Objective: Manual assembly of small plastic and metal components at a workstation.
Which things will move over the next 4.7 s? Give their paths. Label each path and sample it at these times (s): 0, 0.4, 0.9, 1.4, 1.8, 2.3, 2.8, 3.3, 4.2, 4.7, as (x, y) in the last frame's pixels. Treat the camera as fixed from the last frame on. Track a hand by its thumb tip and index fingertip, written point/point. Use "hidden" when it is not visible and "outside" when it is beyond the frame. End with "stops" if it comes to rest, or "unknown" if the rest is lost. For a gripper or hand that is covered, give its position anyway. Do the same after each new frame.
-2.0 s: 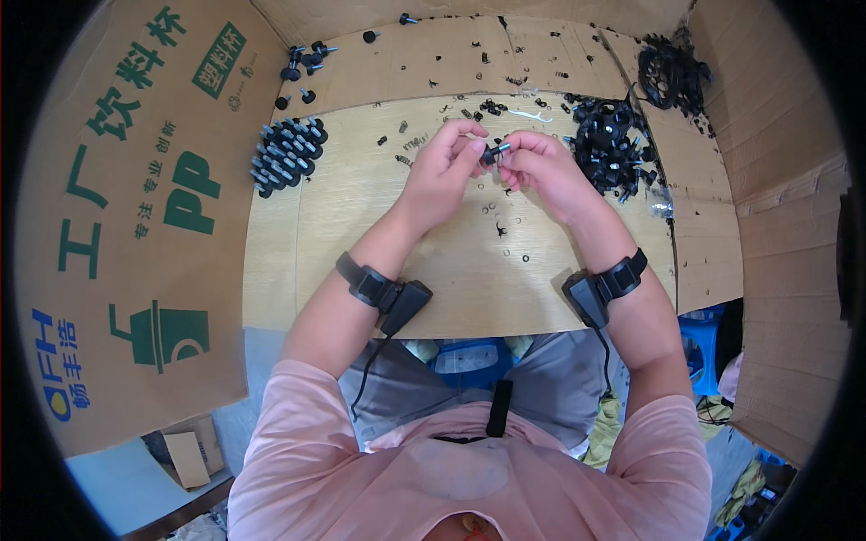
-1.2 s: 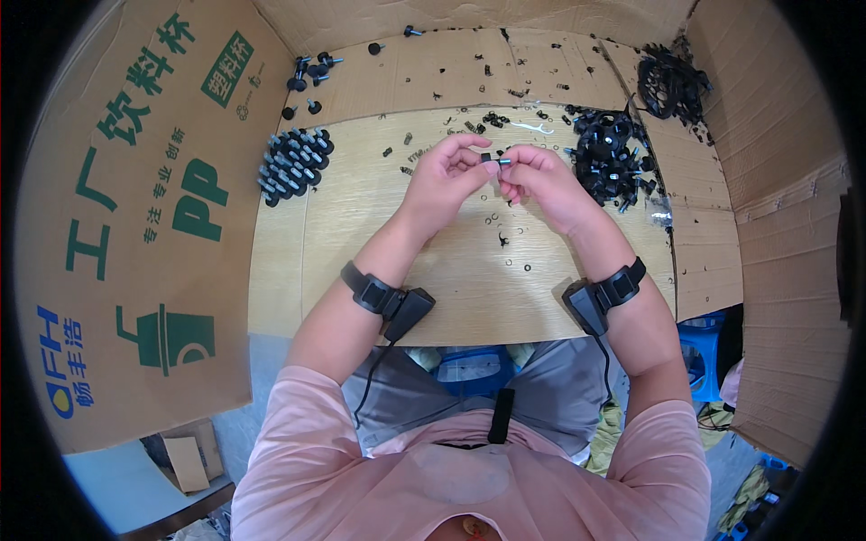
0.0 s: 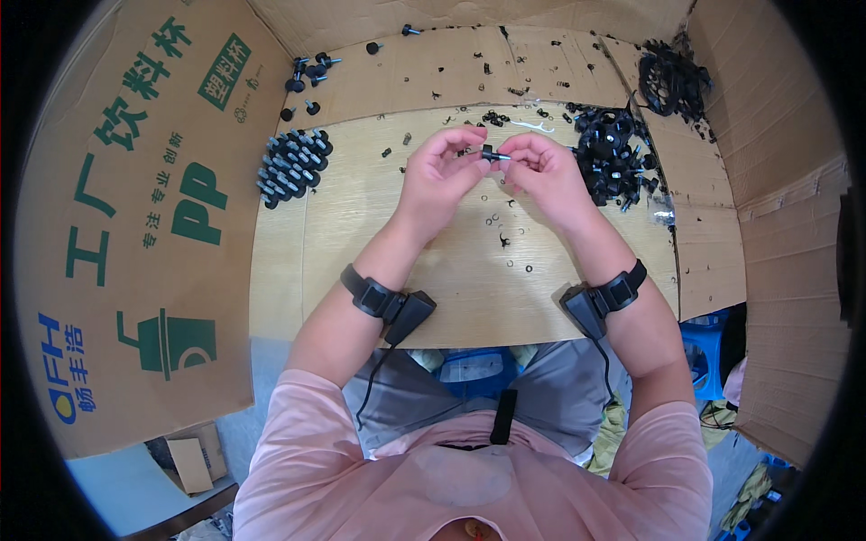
black knob with threaded metal stud: (492, 154) (492, 154) (494, 160) (491, 163) (493, 167) (492, 168) (491, 173) (489, 171) (479, 154) (497, 172)
left hand: (486, 165)/(483, 144) (483, 153)/(484, 143) (489, 161)/(490, 146) (489, 167)/(492, 154) (491, 173)/(497, 158) (490, 173)/(494, 159) (479, 181)/(495, 164) (483, 169)/(487, 154) (472, 160)/(474, 145) (485, 175)/(488, 160)
right hand: (503, 165)/(498, 152) (502, 165)/(500, 151) (503, 171)/(505, 166) (501, 175)/(506, 175) (503, 175)/(505, 175) (505, 178)/(505, 172) (505, 174)/(499, 173) (504, 164)/(496, 169) (512, 162)/(508, 159) (540, 136)/(532, 138)

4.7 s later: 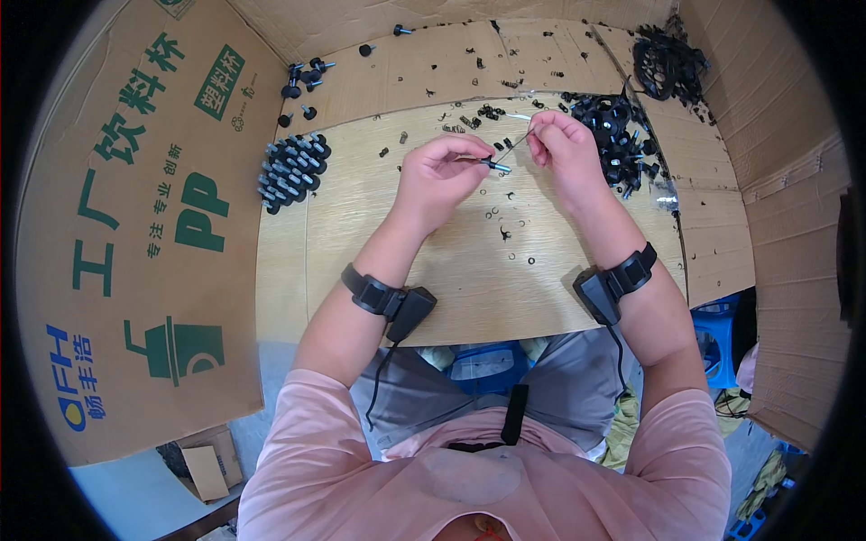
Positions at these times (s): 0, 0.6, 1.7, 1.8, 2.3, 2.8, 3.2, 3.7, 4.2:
black knob with threaded metal stud: (494, 165) (452, 132) (485, 153) (486, 154) (490, 149) (493, 154) (496, 166) (493, 151) (506, 163)
left hand: (482, 169)/(484, 153) (438, 135)/(438, 116) (479, 152)/(481, 150) (480, 155)/(484, 157) (485, 159)/(485, 162) (485, 165)/(481, 170) stops
right hand: (535, 126)/(527, 129) (504, 163)/(493, 160) (488, 162)/(482, 137) (489, 162)/(484, 142) (504, 141)/(487, 144) (499, 147)/(487, 155) (495, 163)/(482, 149) (495, 154)/(489, 137) (520, 128)/(502, 132)

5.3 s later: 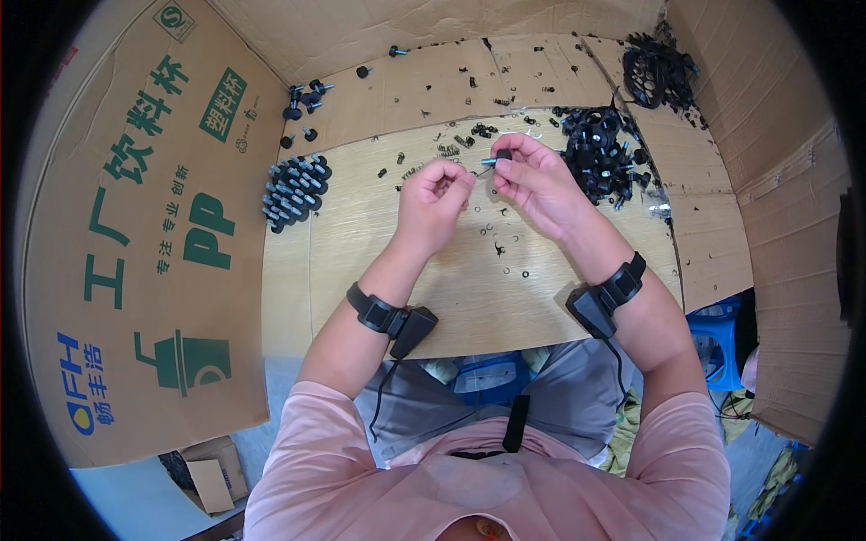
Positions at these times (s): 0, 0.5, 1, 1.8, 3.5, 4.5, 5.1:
black knob with threaded metal stud: (499, 158) (511, 154) (520, 153) (516, 167) (546, 126) (493, 171) (535, 128)
left hand: (472, 178)/(469, 184) (473, 177)/(470, 183) (468, 179)/(468, 183) (466, 170)/(467, 176) (498, 204)/(493, 203) (482, 169)/(484, 180) (493, 192)/(490, 179)
right hand: (510, 146)/(498, 146) (525, 136)/(507, 138) (530, 131)/(513, 138) (510, 141)/(511, 157) (543, 137)/(544, 122) (491, 188)/(496, 163) (547, 128)/(532, 118)

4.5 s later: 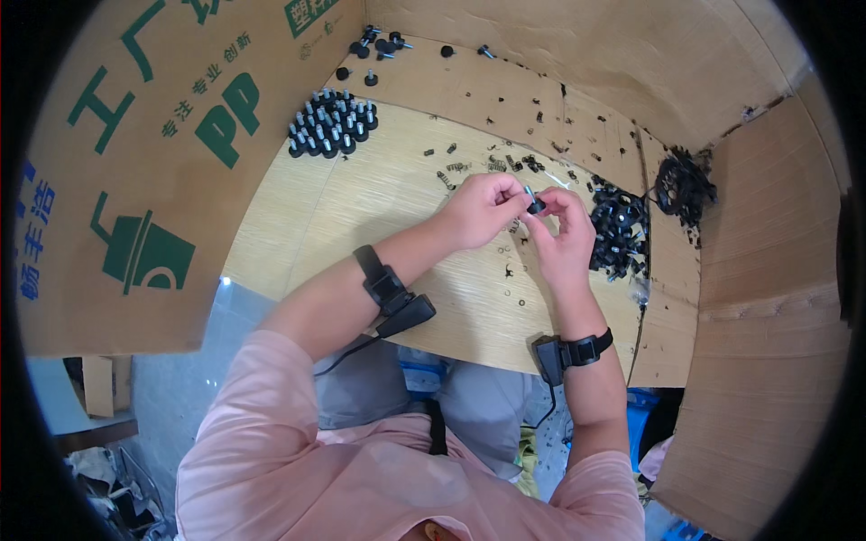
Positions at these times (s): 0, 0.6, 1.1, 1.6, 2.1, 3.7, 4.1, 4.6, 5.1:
black knob with threaded metal stud: (534, 203) (583, 186) (495, 178) (320, 111) (326, 104) hidden hidden hidden hidden
black plastic molding sheet with knobs: (616, 227) (616, 227) (616, 227) (616, 227) (616, 227) (616, 227) (610, 228) (605, 215) (556, 221)
left hand: (527, 197)/(521, 207) (526, 221)/(528, 209) (486, 185)/(483, 176) (319, 107)/(313, 104) (327, 100)/(321, 95) (457, 185)/(459, 180) (502, 185)/(503, 185) (502, 179)/(502, 178) (528, 224)/(523, 214)
right hand: (525, 216)/(542, 198) (593, 191)/(584, 177) (541, 207)/(530, 196) (517, 221)/(509, 213) (511, 224)/(504, 218) (537, 204)/(534, 200) (642, 206)/(644, 203) (634, 201)/(635, 198) (570, 203)/(567, 197)

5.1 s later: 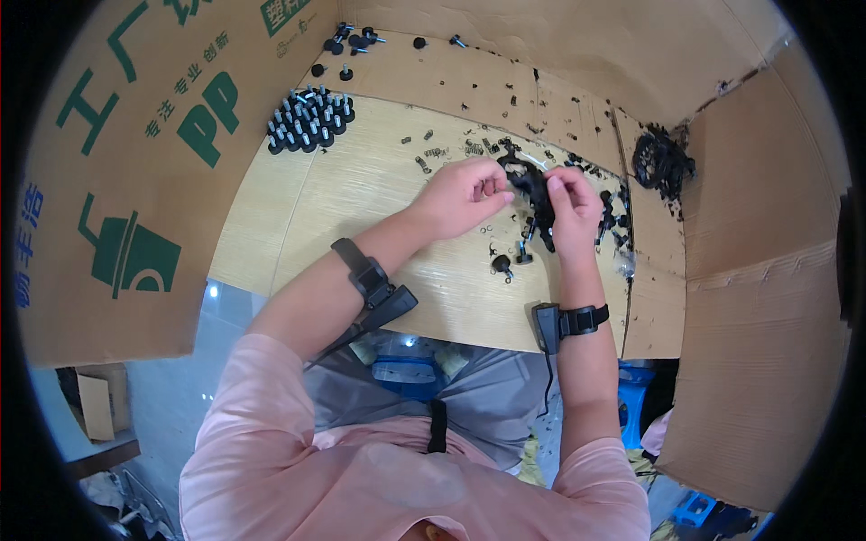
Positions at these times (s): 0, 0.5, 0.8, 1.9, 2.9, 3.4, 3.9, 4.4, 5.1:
black knob with threaded metal stud: (502, 265) (483, 240) (472, 227) (515, 182) (501, 193) stops
black plastic molding sheet with knobs: (536, 197) (552, 192) (557, 191) (567, 180) stops
left hand: (508, 203)/(502, 194) (496, 271)/(519, 252) (483, 240)/(504, 225) (493, 185)/(497, 180) (481, 189)/(484, 199) (487, 204)/(486, 205) (479, 187)/(487, 197) (481, 190)/(487, 194) (483, 202)/(486, 198)
right hand: (549, 180)/(545, 175) (573, 171)/(575, 167) (579, 173)/(588, 160) (510, 195)/(519, 168) (495, 208)/(499, 181) stops

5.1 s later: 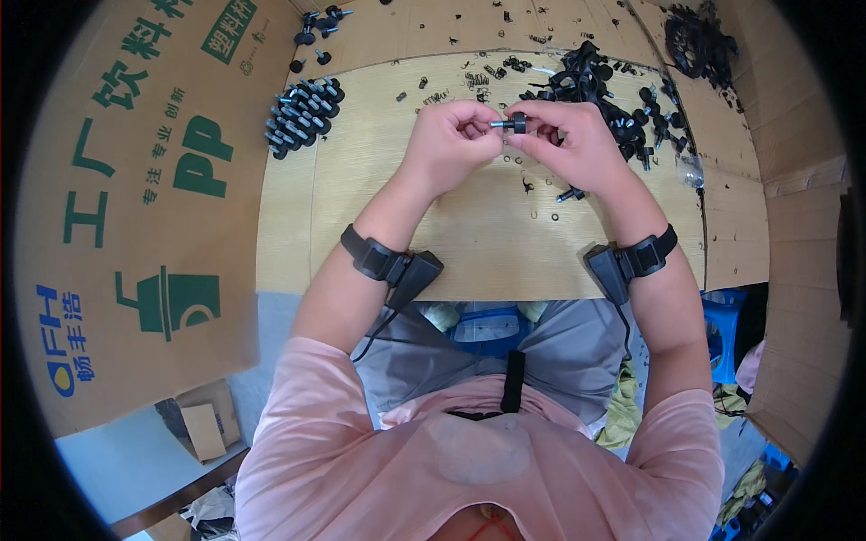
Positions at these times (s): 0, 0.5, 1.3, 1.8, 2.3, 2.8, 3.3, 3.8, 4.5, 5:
left hand: (500, 136)/(503, 130) (503, 139)/(507, 131) (476, 102)/(483, 95) (488, 108)/(497, 111) (493, 118)/(505, 127) (502, 128)/(510, 127) (493, 120)/(506, 131) (490, 122)/(503, 132) (491, 127)/(503, 129) (496, 128)/(503, 130)
right hand: (515, 142)/(510, 114) (517, 140)/(513, 120) (519, 149)/(518, 133) (522, 130)/(518, 99) (512, 137)/(514, 110) stops

